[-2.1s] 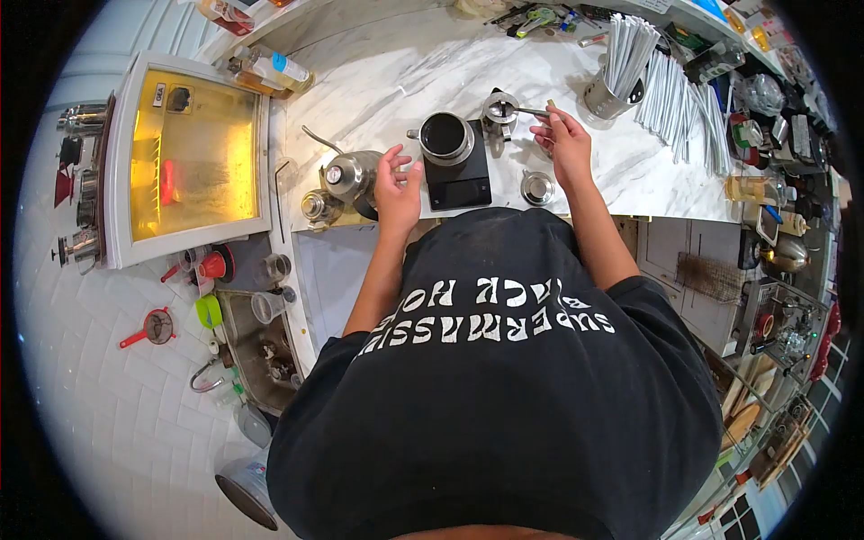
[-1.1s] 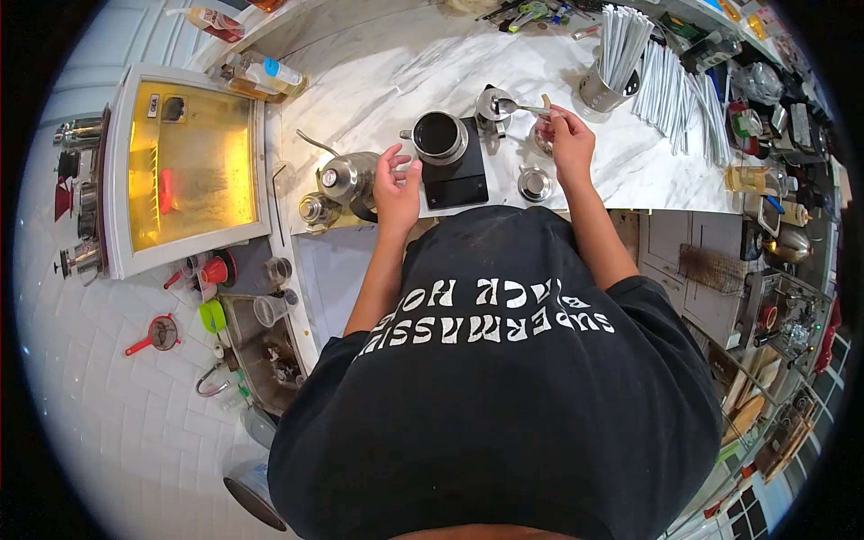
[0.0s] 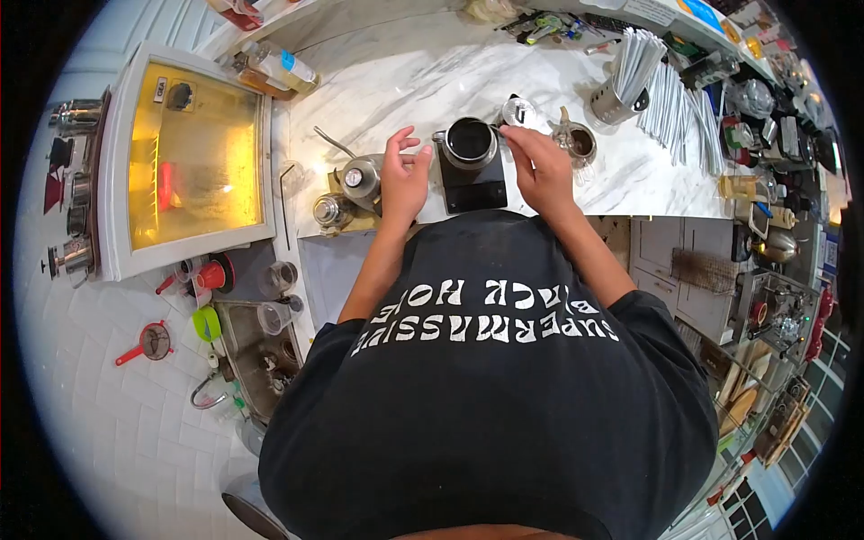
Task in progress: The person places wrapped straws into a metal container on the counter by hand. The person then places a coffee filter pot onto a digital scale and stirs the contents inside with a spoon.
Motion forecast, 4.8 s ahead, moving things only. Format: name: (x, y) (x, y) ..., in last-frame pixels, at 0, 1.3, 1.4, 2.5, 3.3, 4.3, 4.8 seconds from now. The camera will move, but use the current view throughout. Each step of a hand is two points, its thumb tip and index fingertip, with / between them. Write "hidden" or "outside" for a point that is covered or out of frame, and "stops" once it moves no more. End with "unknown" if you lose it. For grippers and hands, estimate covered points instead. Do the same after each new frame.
metal spoon: (494, 127) (479, 139) (477, 140) (485, 141) (488, 135) (488, 130) (473, 142)
left hand: (429, 148)/(409, 129) (441, 137)/(440, 132) stops
right hand: (513, 145)/(505, 129) (493, 160)/(481, 141) (492, 159)/(480, 141) (496, 155)/(490, 142) (498, 137)/(495, 127) (500, 125)/(496, 120) (486, 151)/(477, 141)

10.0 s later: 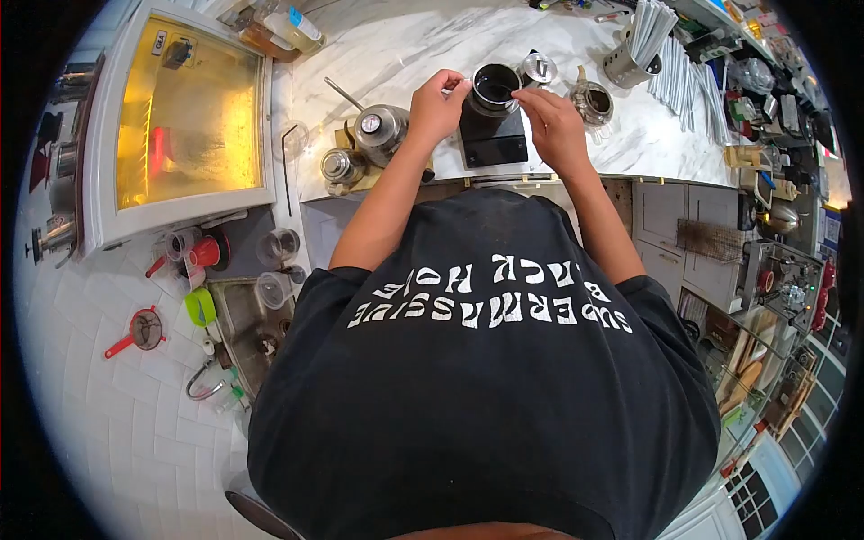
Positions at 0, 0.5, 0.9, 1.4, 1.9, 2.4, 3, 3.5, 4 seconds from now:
metal coffee filter pot: (495, 86) (495, 87) (497, 86) (497, 85) (497, 86) (498, 85) (495, 83) (500, 71) (500, 68)
left hand: (468, 84)/(463, 82) (468, 82)/(463, 82) (470, 81)/(464, 80) (470, 79)/(464, 78) (470, 79)/(464, 78) (472, 80)/(466, 79) (464, 81)/(463, 80) (463, 67)/(464, 68) (464, 62)/(464, 62)
right hand: (523, 105)/(516, 94) (522, 101)/(514, 92) (523, 101)/(516, 91) (523, 97)/(517, 88) (524, 96)/(519, 87) (526, 95)/(519, 86) (528, 94)/(521, 84) (540, 82)/(533, 71) (545, 78)/(537, 67)

